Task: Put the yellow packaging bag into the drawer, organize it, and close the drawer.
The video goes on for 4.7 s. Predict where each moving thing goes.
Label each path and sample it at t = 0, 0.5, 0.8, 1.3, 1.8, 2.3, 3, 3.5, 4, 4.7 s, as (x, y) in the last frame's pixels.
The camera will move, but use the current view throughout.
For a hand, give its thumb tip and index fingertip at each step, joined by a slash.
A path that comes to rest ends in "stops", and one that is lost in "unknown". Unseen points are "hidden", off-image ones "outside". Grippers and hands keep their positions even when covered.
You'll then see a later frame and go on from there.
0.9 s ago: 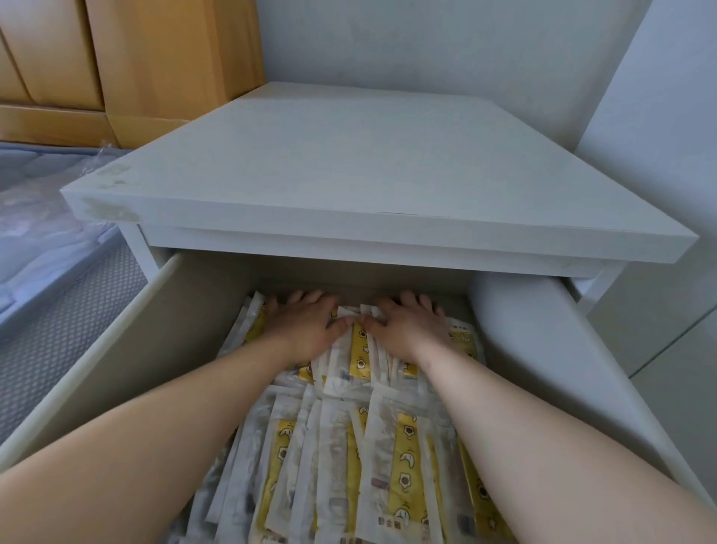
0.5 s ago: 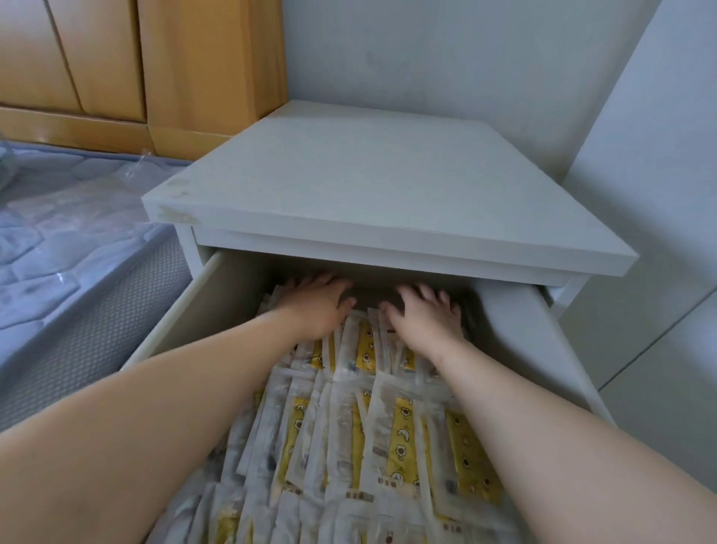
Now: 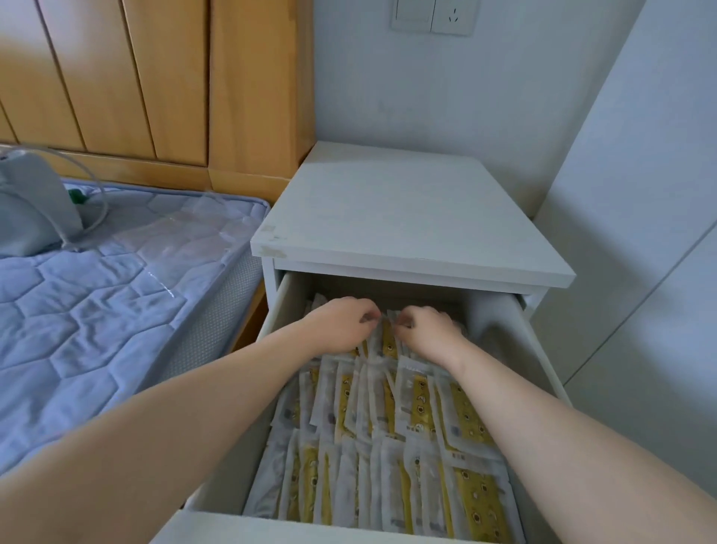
white nightstand drawer: (375, 421) (375, 421) (375, 421) (375, 421) (382, 429) (376, 436) (383, 408) (386, 392) (387, 375) (393, 366)
left hand: (376, 317)/(380, 310) (359, 325)/(363, 321) (368, 311)/(375, 311) (396, 368)/(400, 357) outside/(390, 450) outside/(385, 525) (353, 489)/(377, 411) (395, 353)/(398, 254) (408, 304)/(406, 235) (368, 327)/(391, 261)
right hand: (389, 323)/(392, 319) (383, 332)/(381, 334) (419, 311)/(410, 319) (510, 361)/(485, 375) outside/(556, 479) outside (494, 403)/(468, 394) (485, 367)/(452, 305) (475, 351)/(449, 269) (473, 278)/(447, 250)

